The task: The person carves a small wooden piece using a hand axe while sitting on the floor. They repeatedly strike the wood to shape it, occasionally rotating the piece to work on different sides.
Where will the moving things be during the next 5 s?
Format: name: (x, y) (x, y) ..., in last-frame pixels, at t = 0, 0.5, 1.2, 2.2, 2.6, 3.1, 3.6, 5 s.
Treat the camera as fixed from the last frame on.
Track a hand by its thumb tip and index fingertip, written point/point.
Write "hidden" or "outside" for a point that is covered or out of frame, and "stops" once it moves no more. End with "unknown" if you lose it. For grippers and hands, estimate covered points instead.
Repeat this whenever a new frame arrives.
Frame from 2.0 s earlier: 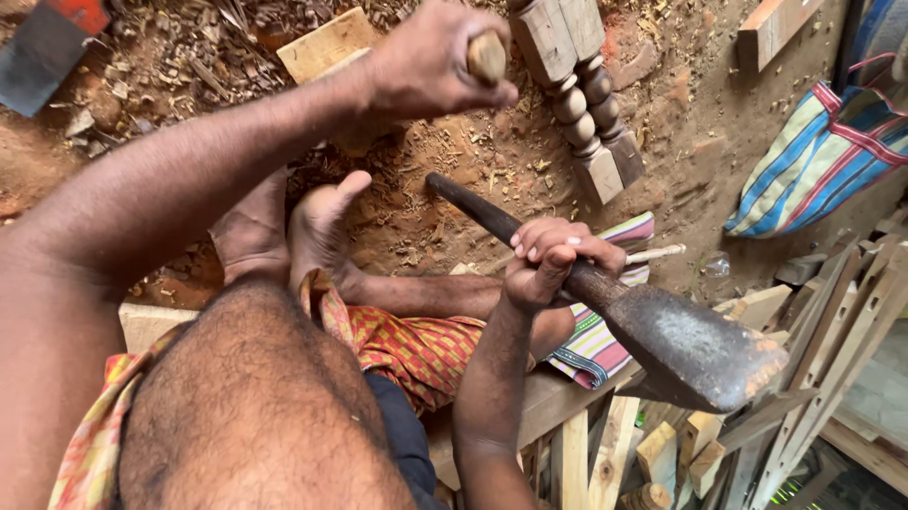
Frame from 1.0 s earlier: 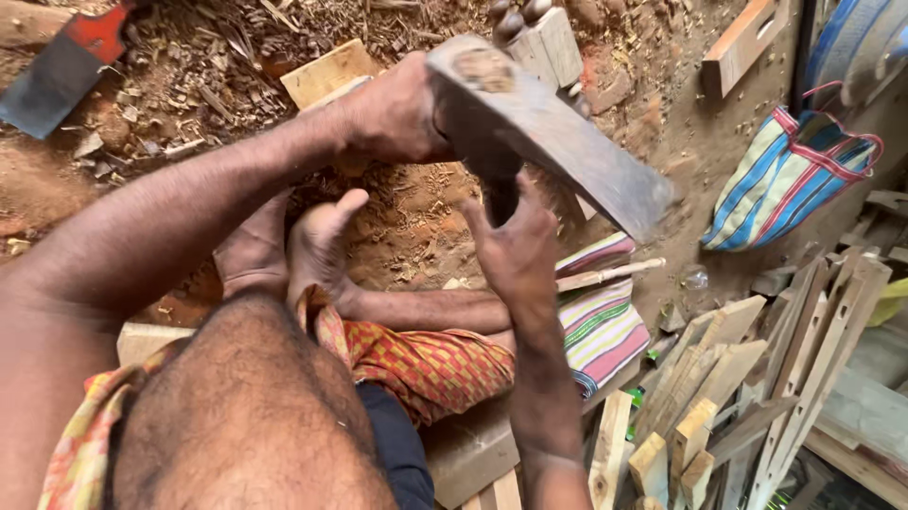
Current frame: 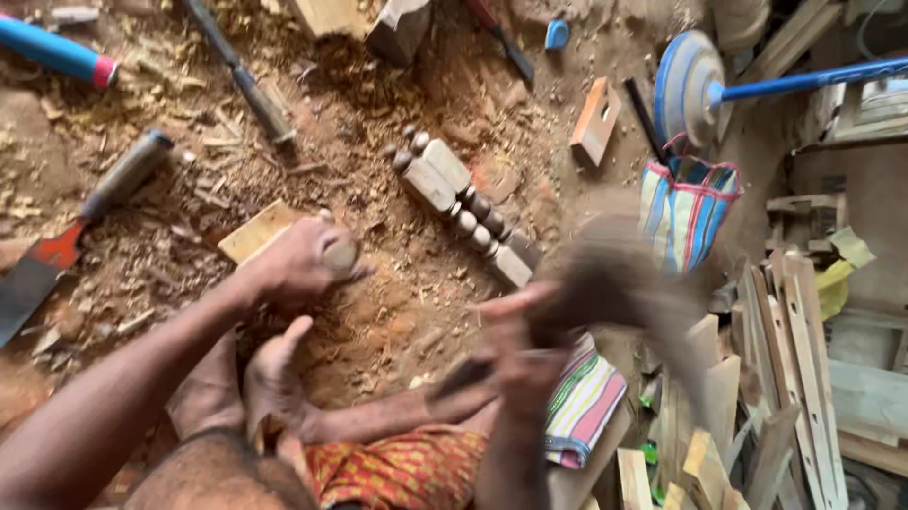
hand axe (adze) with dark handle: (582, 300) (372, 250) (513, 362) (502, 355) (511, 363) (513, 354) (529, 339) (549, 366)
narrow chisel with round wooden handle: (339, 255) (323, 268) (337, 258) (341, 229) (247, 253) (164, 274) (174, 276) (383, 225)
left hand: (368, 273)/(342, 271) (349, 276)/(356, 249) (366, 247)/(348, 254) (376, 231)/(361, 234) (343, 263)/(323, 251) (272, 279)/(264, 236) (273, 267)/(261, 248) (413, 241)/(390, 232)
right hand: (499, 304)/(507, 292) (366, 310)/(385, 281) (470, 327)/(474, 323) (458, 330)/(459, 328) (471, 341)/(470, 339) (475, 329)/(474, 330) (489, 318)/(486, 317) (511, 341)/(506, 334)

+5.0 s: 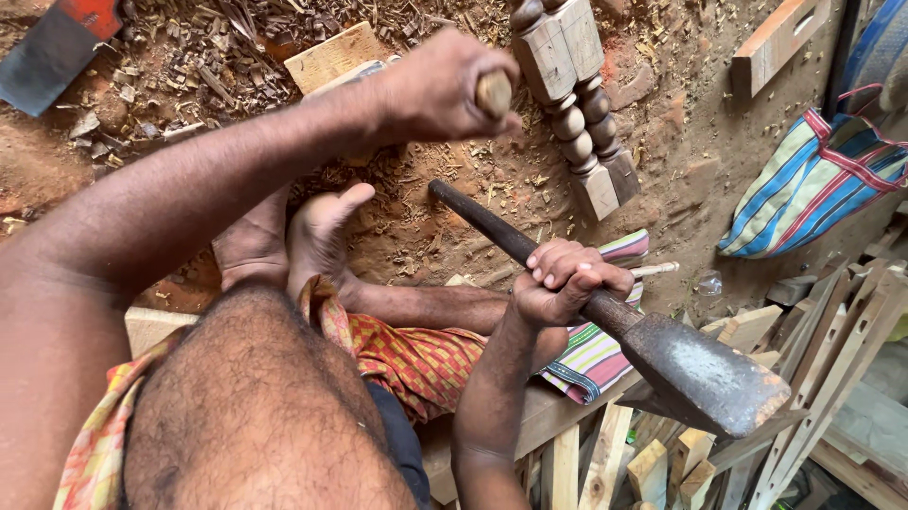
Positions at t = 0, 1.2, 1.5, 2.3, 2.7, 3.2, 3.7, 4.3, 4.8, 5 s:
hand axe (adze) with dark handle: (631, 326) (528, 180) (512, 157) (642, 216) (606, 269) (602, 309) (595, 333) (615, 325) (821, 379) (787, 265)
narrow chisel with round wooden handle: (491, 95) (487, 107) (454, 117) (418, 146) (462, 83) (424, 80) (465, 93) (488, 97) (475, 102) (477, 106)
left hand: (521, 127)/(496, 106) (495, 141)/(481, 130) (479, 150)/(478, 126) (450, 146)/(448, 135) (460, 94)/(437, 108) (488, 115)/(451, 112) (506, 139)/(465, 112) (509, 135)/(480, 118) (491, 132)/(473, 120) (493, 141)/(482, 122)

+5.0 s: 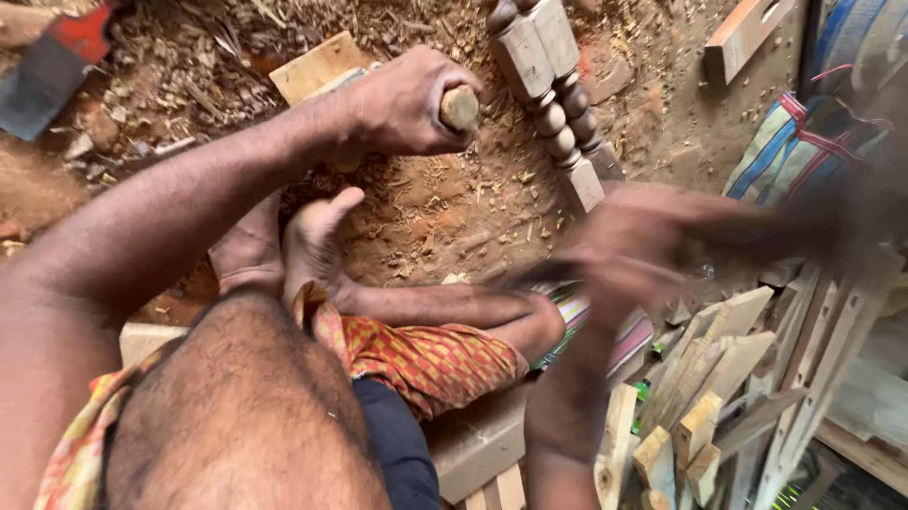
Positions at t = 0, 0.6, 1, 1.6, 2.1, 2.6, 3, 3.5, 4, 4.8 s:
hand axe (adze) with dark handle: (759, 238) (845, 298) (776, 344) (477, 125) (572, 244) (574, 285) (578, 255) (586, 323) (615, 319) (619, 303)
narrow chisel with round wooden handle: (458, 108) (466, 104) (445, 116) (427, 98) (364, 164) (401, 151) (433, 60) (394, 100) (462, 81) (464, 52)
left hand: (477, 140)/(465, 124) (475, 128)/(462, 120) (458, 149)/(441, 140) (440, 131)/(423, 119) (423, 166)/(401, 149) (471, 140)/(436, 142) (451, 61)/(436, 70) (430, 152)/(398, 118) (485, 113)/(449, 99) (502, 85)/(464, 70)
right hand: (615, 191)/(660, 181) outside (673, 290)/(728, 280) (447, 187)/(469, 176) (529, 205)/(539, 204) (544, 246)/(543, 243) (537, 215)/(544, 217) (549, 273)/(550, 272) (581, 277)/(576, 269) (583, 266)/(582, 255)

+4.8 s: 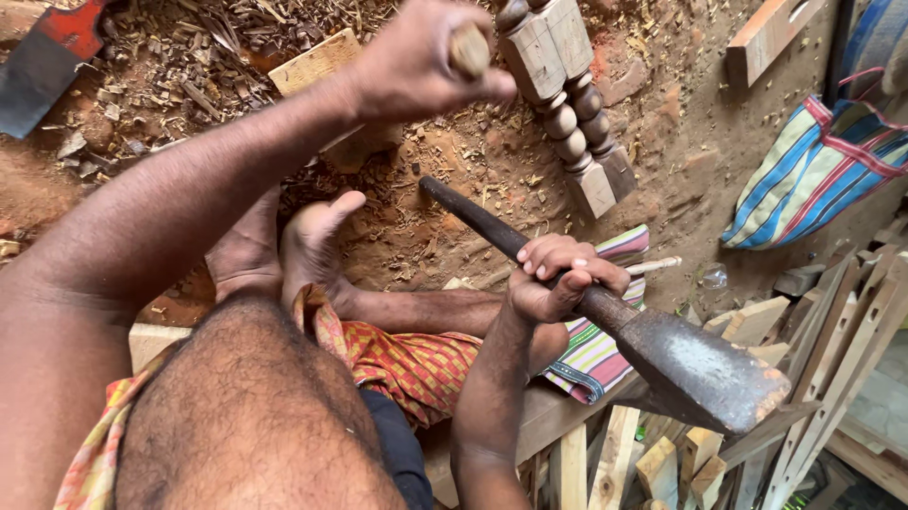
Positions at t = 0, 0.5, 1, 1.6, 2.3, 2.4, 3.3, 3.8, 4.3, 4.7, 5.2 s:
hand axe (adze) with dark handle: (624, 323) (844, 339) (866, 429) (704, 261) (629, 222) (651, 273) (587, 285) (570, 344) (586, 341) (599, 346) (780, 369)
narrow chisel with round wooden handle: (468, 54) (466, 109) (458, 118) (456, 114) (354, 180) (427, 134) (471, 53) (455, 182) (460, 88) (485, 107) (469, 111)
left hand: (508, 89)/(468, 72) (483, 143)/(469, 127) (466, 161)/(452, 144) (458, 155)/(455, 138) (406, 188)/(386, 176) (453, 147)/(443, 127) (506, 68)/(477, 82) (498, 181)/(479, 172) (485, 128)/(456, 106) (501, 134)/(479, 117) (484, 141)/(468, 125)
right hand: (588, 282)/(587, 269) (745, 247)/(812, 245) (800, 349)/(833, 345) (596, 238)/(628, 228) (512, 231)/(541, 226) (552, 239)/(577, 236) (540, 252)/(542, 247) (521, 300)/(525, 290) (542, 307)/(542, 291) (554, 312)/(552, 292) (711, 298)/(786, 280)

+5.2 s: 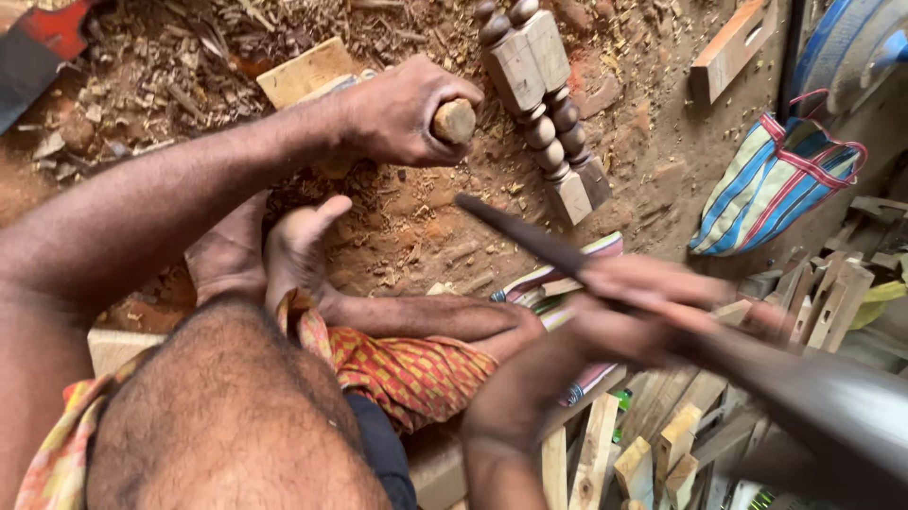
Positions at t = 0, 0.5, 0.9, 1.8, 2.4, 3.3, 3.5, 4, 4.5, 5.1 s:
hand axe (adze) with dark handle: (738, 357) (550, 198) (787, 313) (511, 170) (559, 269) (553, 301) (559, 318) (561, 304) (561, 267) (545, 266)
narrow chisel with round wooden handle: (453, 122) (438, 134) (470, 112) (334, 170) (430, 101) (372, 117) (365, 138) (213, 92) (277, 89) (274, 90)
left hand: (467, 151)/(452, 135) (448, 167)/(447, 148) (465, 147)/(459, 135) (395, 188)/(361, 168) (444, 109)/(412, 120) (448, 92)/(432, 92) (384, 142)/(371, 119) (314, 127)/(309, 87) (310, 120)/(295, 83) (309, 115)/(286, 85)
right hand: (677, 294)/(741, 278) (486, 244)/(517, 228) (893, 280)/outside (456, 217)/(481, 210) (518, 234)/(525, 231) (520, 263)/(521, 260) (533, 272)/(533, 272) (531, 261)/(533, 258) (528, 228)/(533, 228) (503, 226)/(516, 226)

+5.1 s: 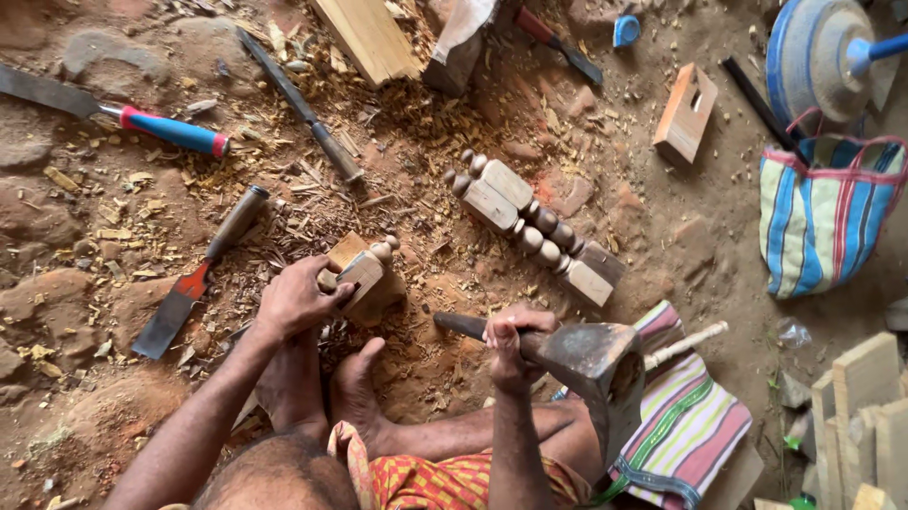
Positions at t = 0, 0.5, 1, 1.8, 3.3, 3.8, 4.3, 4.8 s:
hand axe (adze) with dark handle: (553, 350) (540, 395) (544, 403) (556, 361) (546, 329) (551, 319) (552, 315) (559, 344)
narrow chisel with round wooden handle: (324, 280) (281, 309) (277, 303) (278, 292) (276, 290) (274, 286) (273, 281) (280, 273)
left hand: (350, 289)/(332, 275) (344, 296)/(326, 277) (340, 301)/(323, 274) (335, 287)/(339, 258) (332, 281)/(327, 260) (347, 270)/(340, 251) (350, 259)/(344, 249) (350, 260)/(343, 258)
right hand: (502, 326)/(516, 322) (483, 360)/(501, 350) (491, 365)/(507, 357) (516, 333)/(522, 335) (499, 304)/(507, 313) (496, 298)/(505, 304) (501, 295)/(509, 302) (509, 318)/(516, 321)

